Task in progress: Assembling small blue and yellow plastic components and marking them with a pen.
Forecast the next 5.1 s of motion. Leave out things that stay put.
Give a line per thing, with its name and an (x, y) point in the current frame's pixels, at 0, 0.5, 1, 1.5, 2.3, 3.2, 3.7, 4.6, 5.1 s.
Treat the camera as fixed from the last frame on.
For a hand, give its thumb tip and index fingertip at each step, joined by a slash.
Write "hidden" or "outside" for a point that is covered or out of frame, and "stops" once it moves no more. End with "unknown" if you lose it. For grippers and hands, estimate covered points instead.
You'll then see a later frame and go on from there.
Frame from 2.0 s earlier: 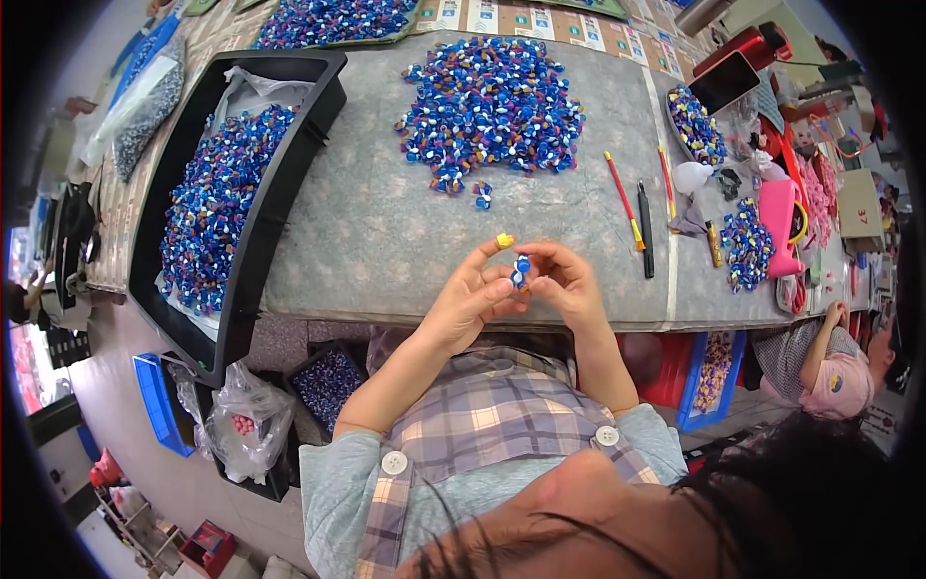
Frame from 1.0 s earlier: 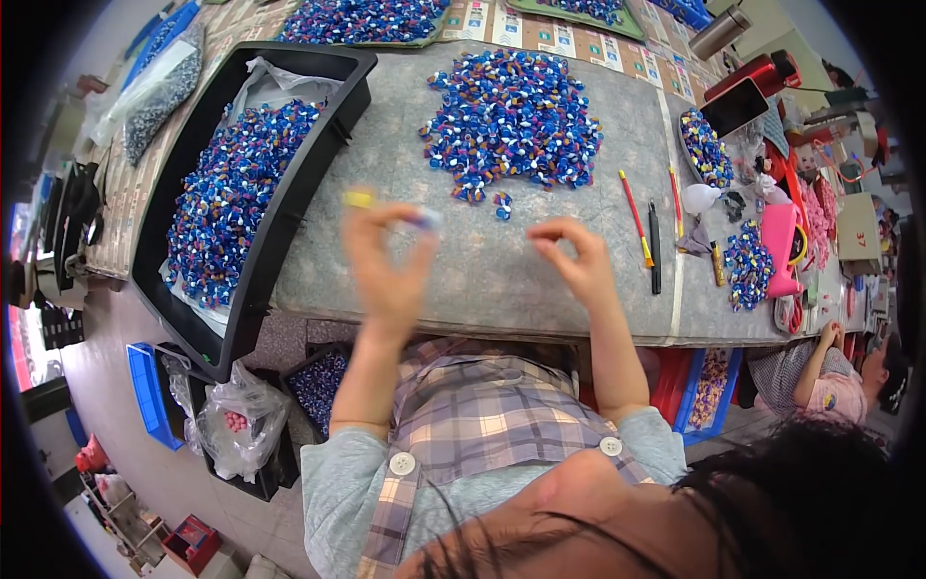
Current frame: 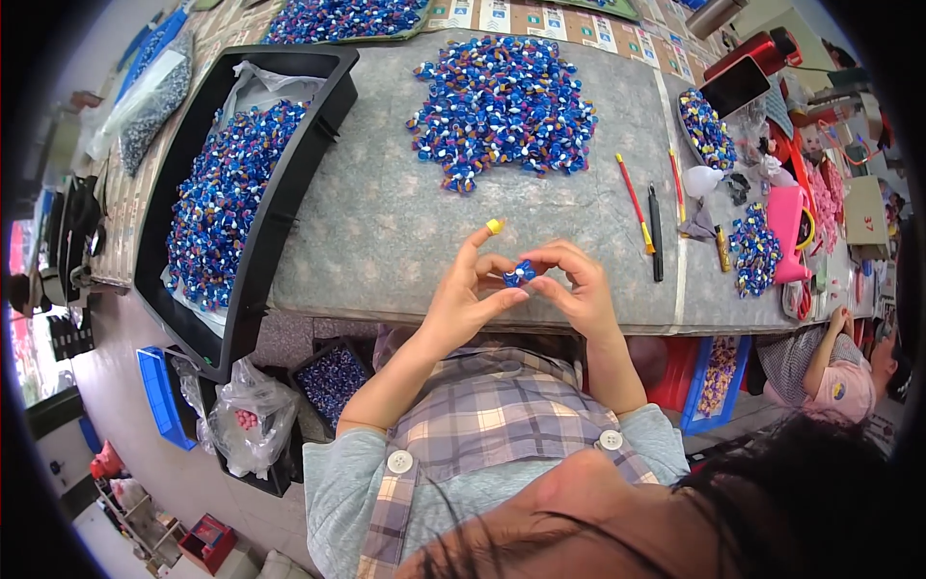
small blue toy figurine: hidden hidden (466, 186) (514, 266) (514, 273) hidden hidden hidden hidden
small blue toy figurine: hidden hidden hidden (445, 181) (445, 181) (456, 216) (511, 276) stops
left hand: (522, 294)/(497, 226) (512, 289)/(469, 214) (344, 209)/(301, 184) (510, 290)/(510, 247) (518, 293)/(467, 218) (420, 245)/(416, 215) (511, 296)/(486, 227) (508, 298)/(470, 224) (508, 297)/(462, 221)
right hand: (529, 283)/(528, 258) (515, 274)/(508, 263) (474, 195)/(473, 182) (525, 284)/(532, 265) (529, 273)/(523, 260) (468, 231)/(468, 217) (545, 286)/(512, 247) (528, 276)/(521, 261) (516, 285)/(514, 262)

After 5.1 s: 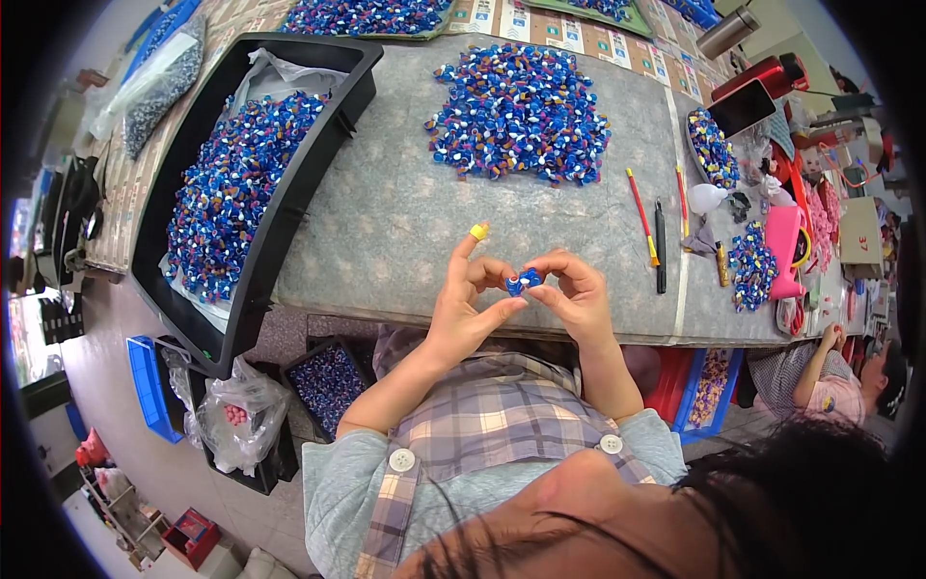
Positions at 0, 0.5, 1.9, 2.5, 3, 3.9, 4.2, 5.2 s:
small blue toy figurine: hidden hidden (538, 285) (537, 288) (521, 285) (512, 289) (519, 284) (530, 290)
left hand: (522, 303)/(480, 225) (511, 288)/(465, 215) (521, 294)/(535, 249) (533, 313)/(506, 232) (516, 302)/(487, 223) (497, 292)/(496, 231) (523, 300)/(483, 225) (521, 300)/(509, 275)
right hand: (530, 291)/(529, 269) (522, 271)/(510, 266) (528, 307)/(541, 260) (542, 297)/(540, 274) (532, 285)/(529, 276) (524, 302)/(523, 284) (531, 291)/(528, 274) (538, 303)/(544, 287)

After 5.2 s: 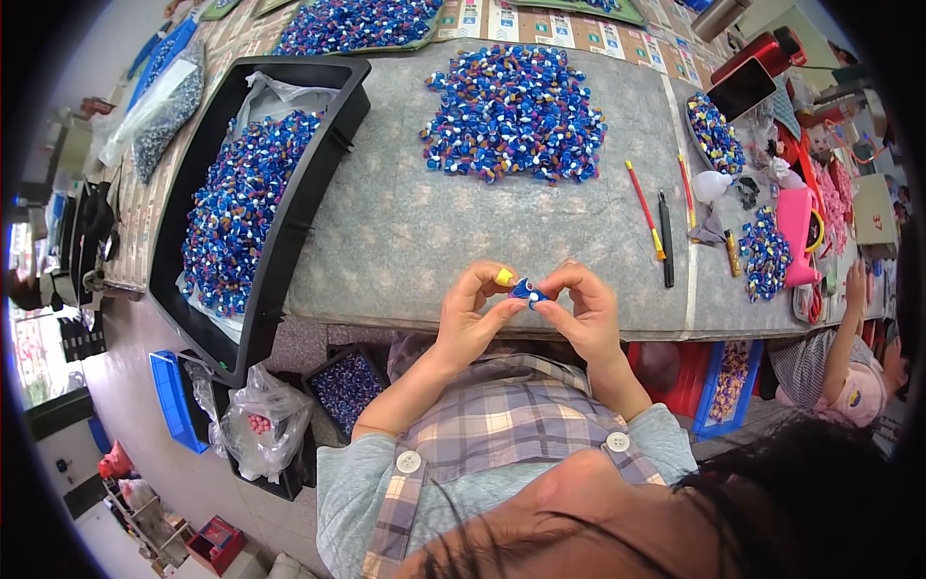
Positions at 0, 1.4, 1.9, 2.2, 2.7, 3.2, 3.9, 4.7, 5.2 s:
small blue toy figurine: (528, 292) (509, 252) (510, 252) (508, 250) (512, 246) (562, 269) (566, 297) hidden hidden
left hand: (520, 303)/(506, 278) (504, 260)/(493, 234) (504, 260)/(498, 235) (506, 263)/(500, 237) (506, 262)/(502, 233) (558, 287)/(556, 258) (560, 318)/(563, 287) (528, 143)/(519, 128) (495, 103)/(472, 74)
right hand: (536, 305)/(541, 288) (813, 265)/(816, 264) (812, 263)/(812, 264) (810, 259)/(812, 268) (805, 274)/(802, 274) (699, 266)/(689, 258) (567, 301)/(575, 281) (659, 201)/(662, 192) (548, 99)/(556, 79)

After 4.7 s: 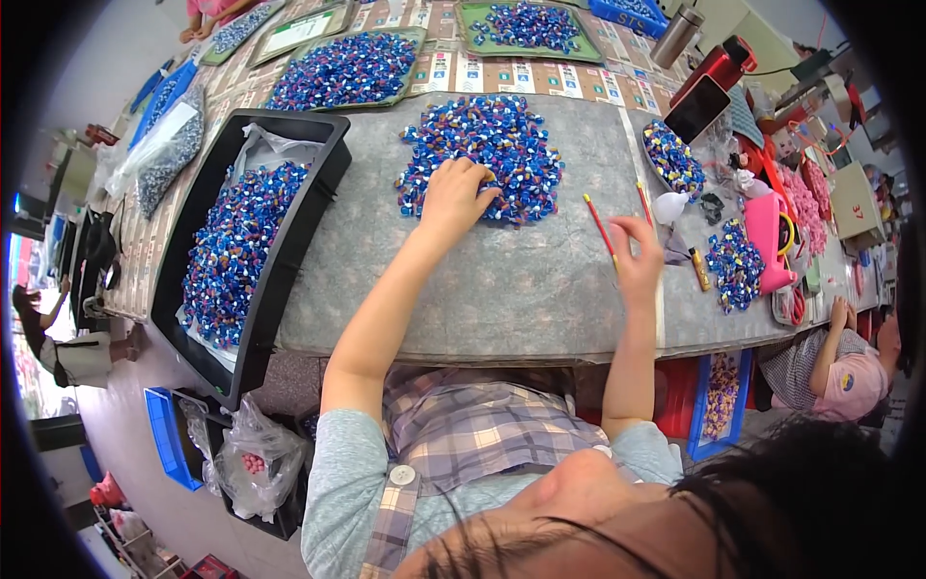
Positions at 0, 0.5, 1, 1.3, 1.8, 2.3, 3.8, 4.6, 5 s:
pile of blue toy figurines: (482, 158) (481, 165) (478, 195) stops
small blue toy figurine: hidden hidden hidden (514, 278) (518, 276) (593, 235) (491, 319) (494, 316) (492, 325)
left hand: (490, 186)/(481, 174) (461, 152)/(441, 126) (429, 213)/(415, 184) (434, 279)/(438, 263) (492, 309)/(490, 285) (544, 362)/(556, 332) (480, 318)/(485, 290) (491, 335)/(459, 270) (494, 339)/(457, 275)
right hand: (614, 226)/(617, 218) (510, 144)/(517, 124) (555, 211)/(550, 197) (515, 287)/(519, 274) (530, 282)/(524, 271) (599, 246)/(598, 231) (502, 326)/(493, 308) (502, 322)/(499, 306) (504, 322)/(498, 313)

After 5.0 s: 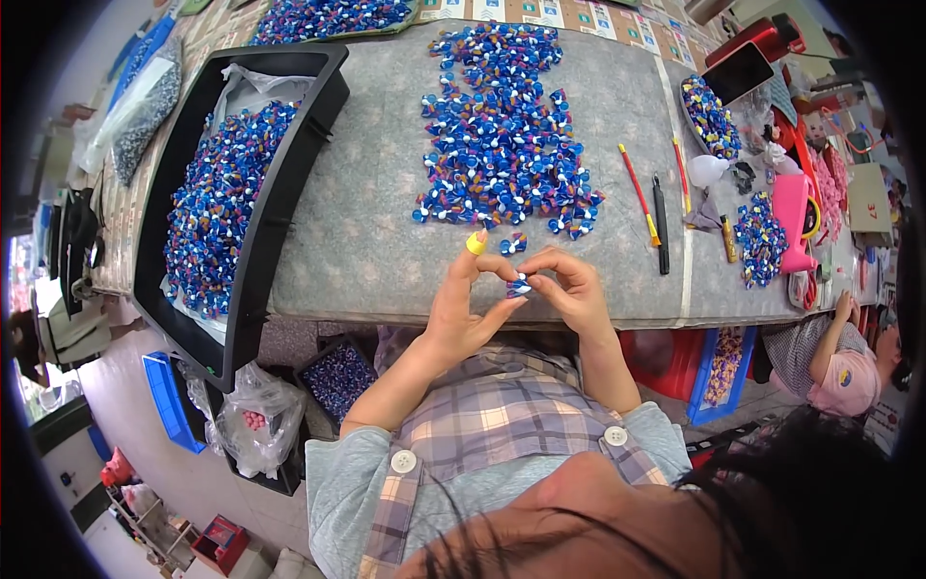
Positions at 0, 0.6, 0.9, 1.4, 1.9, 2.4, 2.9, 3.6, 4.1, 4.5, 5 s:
small blue toy figurine: (518, 285) (471, 196) hidden hidden hidden hidden hidden hidden hidden hidden hidden
small blue toy figurine: (512, 245) (512, 245) (512, 245) (514, 243) (510, 279) (521, 277) (521, 278) (314, 205) (337, 206) hidden hidden
small blue toy figurine: hidden hidden hidden hidden hidden hidden hidden hidden (502, 231) (516, 239) (507, 252)
left hand: (519, 302)/(483, 229) (483, 201)/(420, 122) outside (469, 248)/(465, 213) (493, 273)/(521, 273) (517, 296)/(520, 283) (521, 298)/(503, 272) (356, 218)/(304, 202) (408, 230)/(398, 204) (332, 202)/(328, 182) (492, 255)/(497, 245)
right hand: (530, 281)/(523, 270) (532, 266)/(524, 244) (551, 253)/(546, 239) (527, 251)/(529, 241) (518, 307)/(540, 246) (524, 300)/(522, 258) (530, 285)/(529, 264) (536, 247)/(536, 238) (506, 239)/(513, 229) (515, 250)/(525, 239) (509, 271)/(521, 260)

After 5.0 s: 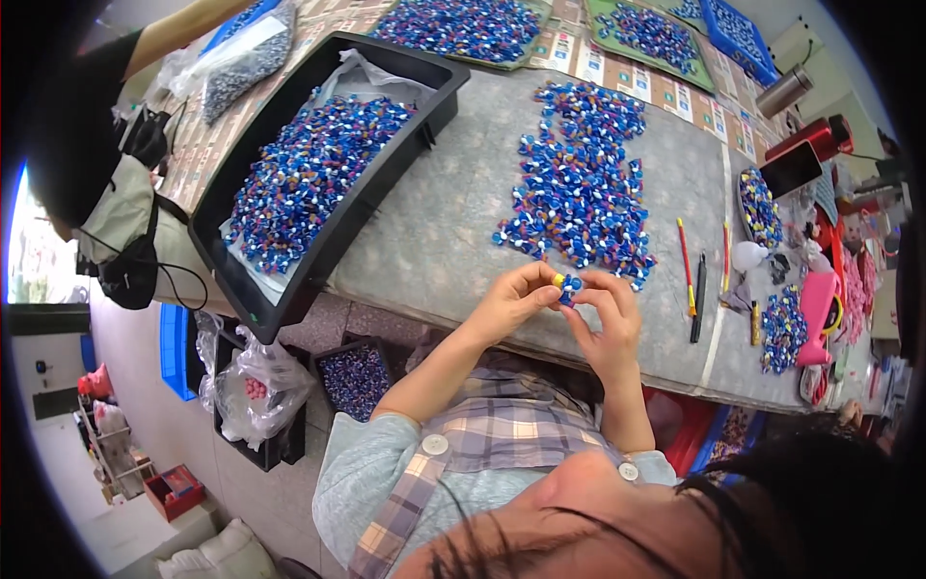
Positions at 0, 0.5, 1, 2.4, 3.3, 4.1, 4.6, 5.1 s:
small blue toy figurine: (569, 289) (568, 306) (580, 316) (576, 318) (578, 309) (506, 251) hidden hidden
small blue toy figurine: hidden hidden hidden hidden hidden hidden (541, 254) (561, 300)
left hand: (555, 289)/(561, 282) (556, 299)/(572, 302) (572, 331)/(575, 319) (569, 334)/(569, 305) (555, 302)/(581, 312) (482, 249)/(513, 248) (479, 232)/(491, 215) (548, 289)/(564, 299)
right hand: (566, 306)/(580, 299) (561, 328)/(587, 283) (579, 334)/(584, 301) (590, 321)/(586, 310) (566, 334)/(581, 290) (579, 321)/(591, 283) (542, 267)/(549, 255) (566, 322)/(586, 297)

